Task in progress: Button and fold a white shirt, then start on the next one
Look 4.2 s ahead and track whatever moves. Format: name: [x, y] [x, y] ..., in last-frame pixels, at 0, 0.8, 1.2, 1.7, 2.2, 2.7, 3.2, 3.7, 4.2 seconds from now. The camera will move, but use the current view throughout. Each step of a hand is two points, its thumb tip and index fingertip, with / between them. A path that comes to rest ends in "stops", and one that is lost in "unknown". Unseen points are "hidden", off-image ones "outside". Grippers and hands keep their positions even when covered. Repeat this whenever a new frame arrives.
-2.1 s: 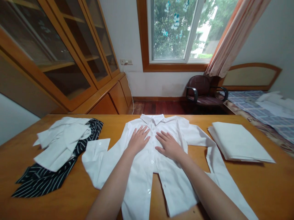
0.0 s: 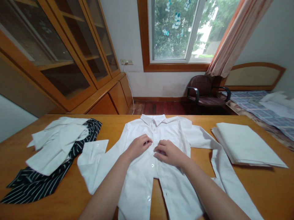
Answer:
right hand: [156, 155]/[155, 153] [156, 153]/[156, 154] [156, 153]/[156, 154] [159, 151]/[162, 150] [163, 145]/[162, 145] [163, 142]/[162, 145] stops

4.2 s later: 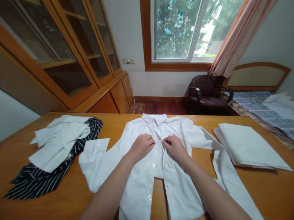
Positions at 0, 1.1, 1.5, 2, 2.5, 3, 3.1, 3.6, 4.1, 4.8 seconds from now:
right hand: [163, 142]/[163, 144] [163, 142]/[162, 145] [163, 142]/[162, 144] [163, 142]/[162, 144] [164, 142]/[162, 144] [162, 140]/[160, 141] [161, 141]/[159, 141] [161, 140]/[159, 140] [160, 142]/[157, 143] [160, 142]/[157, 143]

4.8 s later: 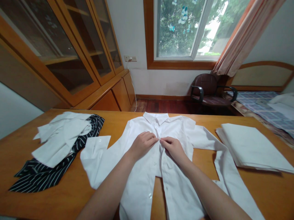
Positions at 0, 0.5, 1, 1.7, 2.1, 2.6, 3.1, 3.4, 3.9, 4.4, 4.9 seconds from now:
right hand: [161, 141]/[158, 142] [161, 141]/[158, 141] [161, 141]/[158, 142] [161, 139]/[162, 148] [160, 142]/[157, 141] [161, 142]/[158, 141] [161, 140]/[159, 142] [160, 139]/[161, 145] [161, 140]/[162, 145] [160, 142]/[159, 145] [160, 142]/[159, 145]

